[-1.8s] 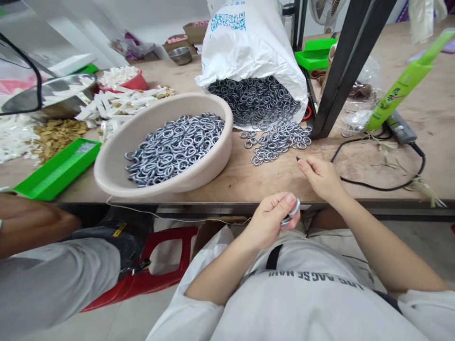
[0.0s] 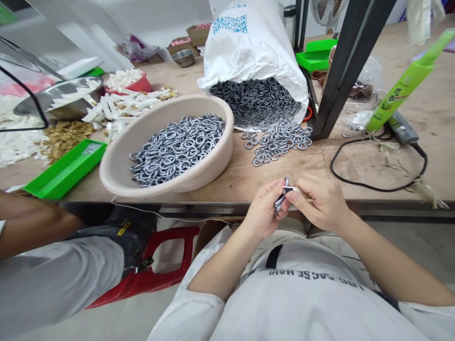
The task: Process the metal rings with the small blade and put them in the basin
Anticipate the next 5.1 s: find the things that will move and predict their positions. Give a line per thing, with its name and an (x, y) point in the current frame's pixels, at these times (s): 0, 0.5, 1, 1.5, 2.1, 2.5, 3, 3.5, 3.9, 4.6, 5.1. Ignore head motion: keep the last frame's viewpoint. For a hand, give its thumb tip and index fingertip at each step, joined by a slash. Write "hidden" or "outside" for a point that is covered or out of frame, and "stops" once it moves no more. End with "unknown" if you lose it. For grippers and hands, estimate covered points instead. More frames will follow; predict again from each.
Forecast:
small blade with pale handle: (291, 189) (284, 181) (280, 155) (289, 169) (284, 187) (292, 164) (261, 156) (283, 168) (283, 167) (282, 164) (289, 162)
bunch of metal rings: (280, 200) (272, 202) (252, 194) (261, 196) (274, 198) (278, 205) (246, 198) (269, 197) (272, 200) hidden hidden
metal ring: hidden hidden (275, 159) (281, 182) (280, 180) (284, 194) hidden hidden hidden hidden hidden
metal ring: hidden hidden hidden hidden hidden hidden (256, 163) (272, 178) (277, 187) hidden hidden
left hand: (287, 180)/(284, 196) (276, 182)/(277, 196) (254, 179)/(261, 179) (280, 180)/(282, 192) (280, 178)/(279, 192) (282, 187)/(280, 202) (248, 186)/(254, 179) (271, 174)/(278, 187) (277, 181)/(278, 194) unknown
right hand: (289, 196)/(302, 204) (274, 184)/(279, 182) (277, 159)/(280, 163) (279, 172)/(283, 182) (285, 191)/(292, 200) (290, 170)/(294, 182) (260, 157)/(263, 156) (272, 173)/(272, 178) (278, 177)/(280, 184) (279, 169)/(282, 172) (275, 164)/(280, 171)

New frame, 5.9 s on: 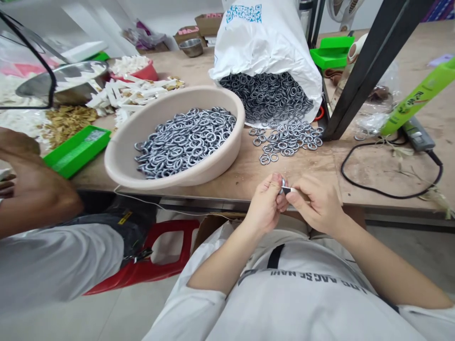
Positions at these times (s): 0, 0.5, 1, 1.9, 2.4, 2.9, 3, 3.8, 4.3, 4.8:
small blade with pale handle: (288, 190) (288, 158) (290, 166) (281, 191) (287, 157) (280, 157) (281, 166) (288, 188) (271, 157) (288, 171)
metal ring: (283, 185) (272, 191) hidden hidden hidden hidden hidden hidden hidden hidden
metal ring: (274, 157) (274, 157) (272, 171) (276, 184) hidden hidden hidden hidden hidden hidden
bunch of metal rings: hidden hidden (270, 186) (275, 191) (273, 200) (250, 185) (263, 189) (283, 188) (273, 197) (274, 192)
metal ring: hidden hidden hidden hidden hidden (271, 165) (271, 175) (285, 181) hidden hidden
metal ring: hidden hidden (262, 158) (262, 158) (262, 158) (262, 158) (262, 158) (262, 158) (262, 158) (276, 176)
left hand: (281, 171)/(284, 188) (272, 178)/(280, 192) (266, 172)/(275, 180) (278, 181)/(272, 196) (272, 190)/(270, 210) (252, 173)/(264, 177) (261, 171)/(276, 181) (283, 177)/(281, 190) (274, 192)/(276, 201) (271, 176)/(277, 185)
right hand: (288, 195)/(292, 199) (280, 161)/(287, 163) (278, 167)/(279, 173) (279, 198)/(291, 204) (284, 161)/(292, 172) (266, 160)/(270, 169) (271, 167)/(274, 176) (288, 195)/(295, 201) (265, 162)/(268, 156) (276, 170)/(281, 180)

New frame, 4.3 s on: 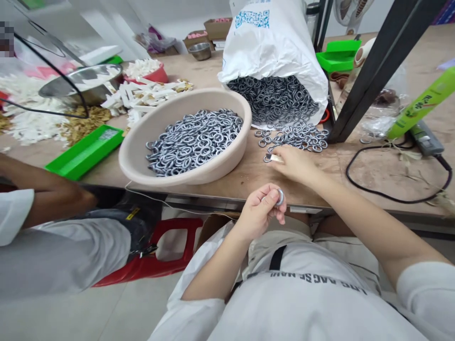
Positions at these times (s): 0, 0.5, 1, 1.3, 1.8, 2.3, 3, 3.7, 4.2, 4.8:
small blade with pale handle: (276, 158) (294, 172) (303, 175) (291, 192) (280, 147) (291, 153) (308, 170) (307, 169) (295, 182) (299, 167)
bunch of metal rings: (279, 197) (279, 192) (287, 192) (286, 190) (278, 195) (264, 180) (277, 179) (292, 187) (285, 187) (297, 204)
metal ring: (268, 157) (282, 176) (287, 189) (287, 185) hidden hidden hidden hidden hidden hidden
metal ring: hidden hidden hidden hidden hidden (281, 155) (290, 172) (293, 183) hidden hidden
left hand: (279, 192)/(281, 201) (276, 176)/(282, 186) (286, 184)/(284, 200) (284, 182)/(282, 196) (279, 188)/(284, 194) (273, 166)/(273, 170) (290, 169)/(291, 172) (288, 171)/(290, 188) (283, 169)/(282, 189) (292, 178)/(291, 199)
right hand: (270, 163)/(273, 157) (282, 170)/(286, 181) (291, 177)/(289, 182) (290, 202)/(296, 205) (275, 154)/(278, 143) (280, 157)/(287, 164) (297, 172)/(293, 178) (294, 173)/(293, 175) (292, 185)/(297, 190) (299, 172)/(311, 188)

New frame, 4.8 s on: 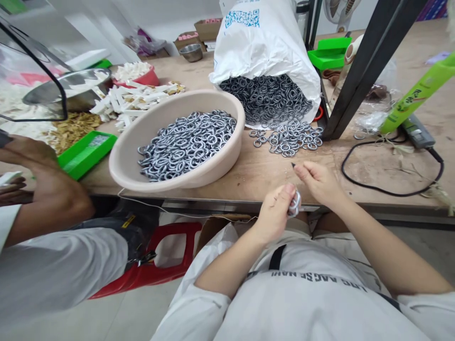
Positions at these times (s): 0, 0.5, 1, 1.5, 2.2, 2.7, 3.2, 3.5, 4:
small blade with pale handle: (294, 166) (300, 174) (311, 173) (297, 167) (315, 168) (302, 183) (306, 165) stops
bunch of metal rings: (294, 203) (284, 192) (277, 189) (285, 183) (291, 187) (294, 195) hidden hidden hidden
metal ring: hidden hidden (293, 178) (287, 171) (294, 183) (296, 191) hidden hidden hidden
left hand: (288, 178)/(288, 199) (277, 174)/(282, 190) (274, 169)/(280, 181) (288, 162)/(292, 173) (294, 174)/(294, 189) (298, 185)/(296, 200) (198, 128)/(187, 129) (272, 136)/(271, 129) (273, 147)/(275, 138)
right hand: (295, 171)/(308, 186) (281, 182)/(284, 179) (293, 176)/(291, 177) (288, 164)/(284, 166) (303, 174)/(299, 181) (299, 187)/(312, 198) (309, 165)/(308, 179) (312, 166)/(309, 179) (310, 170)/(310, 181)

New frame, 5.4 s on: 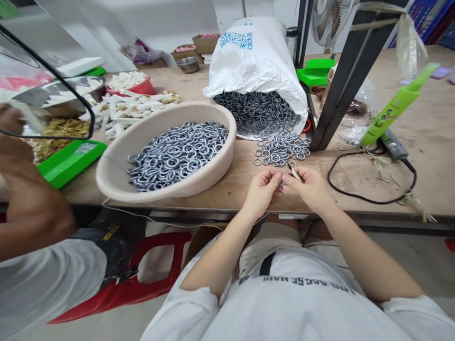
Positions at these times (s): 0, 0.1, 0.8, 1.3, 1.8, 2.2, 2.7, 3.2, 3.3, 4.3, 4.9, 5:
small blade with pale handle: (295, 173) (295, 173) (281, 190) (300, 172) (299, 182) (295, 192) (283, 199) (281, 195) (285, 182) (297, 184) (286, 196) (287, 195)
bunch of metal rings: (281, 183) (281, 183) (279, 184) (269, 191) (273, 192) (276, 193) (279, 195) (278, 193) (280, 197) stops
metal ring: hidden hidden (295, 176) (291, 179) (287, 182) (284, 190) (280, 193) (279, 192) hidden hidden hidden hidden
metal ring: (291, 164) (291, 164) (291, 164) (291, 164) (291, 164) (291, 164) (291, 164) (291, 164) (291, 164) (284, 189) stops
left hand: (284, 173)/(283, 178) (285, 173)/(284, 182) (278, 174)/(274, 191) (270, 183)/(274, 184) (279, 179)/(285, 190) (277, 182)/(282, 199) (276, 181)/(278, 201) (278, 182)/(278, 202) (279, 184)/(278, 205) (285, 186)/(289, 197) (281, 184)/(283, 201) (286, 189)/(286, 206)
right hand: (282, 177)/(283, 180) (283, 177)/(284, 181) (279, 196)/(288, 206) (295, 175)/(299, 168) (287, 182)/(292, 186) (282, 192)/(282, 188) (281, 206)/(294, 215) (283, 195)/(294, 206) (289, 183)/(297, 196) (286, 189)/(279, 184) (286, 201)/(291, 212) (289, 193)/(295, 205)

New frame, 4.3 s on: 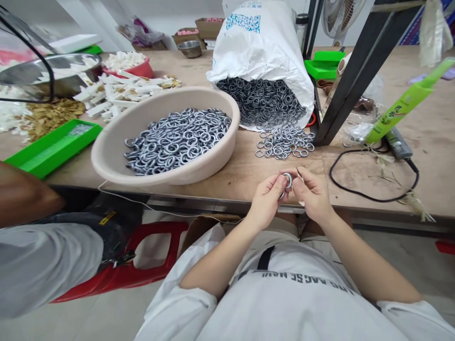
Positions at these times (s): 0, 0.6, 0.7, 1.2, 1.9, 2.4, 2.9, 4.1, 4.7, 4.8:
small blade with pale handle: (300, 176) (288, 188) (289, 186) (302, 151) (301, 166) (295, 172) (292, 183) (283, 188) (304, 166) (298, 169)
bunch of metal rings: (284, 188) (284, 190) (285, 190) (275, 187) (277, 171) (278, 188) (279, 191) (280, 186) (271, 184) (281, 187)
metal ring: hidden hidden hidden hidden (294, 163) (289, 171) (282, 182) (283, 180) hidden hidden
metal ring: hidden hidden hidden hidden hidden hidden (296, 165) (296, 165) (290, 169) (285, 174)
left hand: (288, 177)/(290, 188) (284, 175)/(285, 192) (289, 179)/(287, 197) (279, 176)/(283, 176) (281, 166)/(277, 173) (284, 172)/(283, 183) (280, 172)/(284, 184) (280, 167)/(278, 192) (274, 169)/(280, 174) (278, 169)/(284, 176)
right hand: (289, 180)/(281, 175) (288, 192)/(292, 203) (292, 184)/(296, 198) (299, 154)/(304, 153) (294, 169)/(297, 167) (282, 178)/(282, 174) (280, 186)/(279, 175) (286, 188)/(293, 199) (290, 165)/(290, 172) (289, 168)/(288, 175)

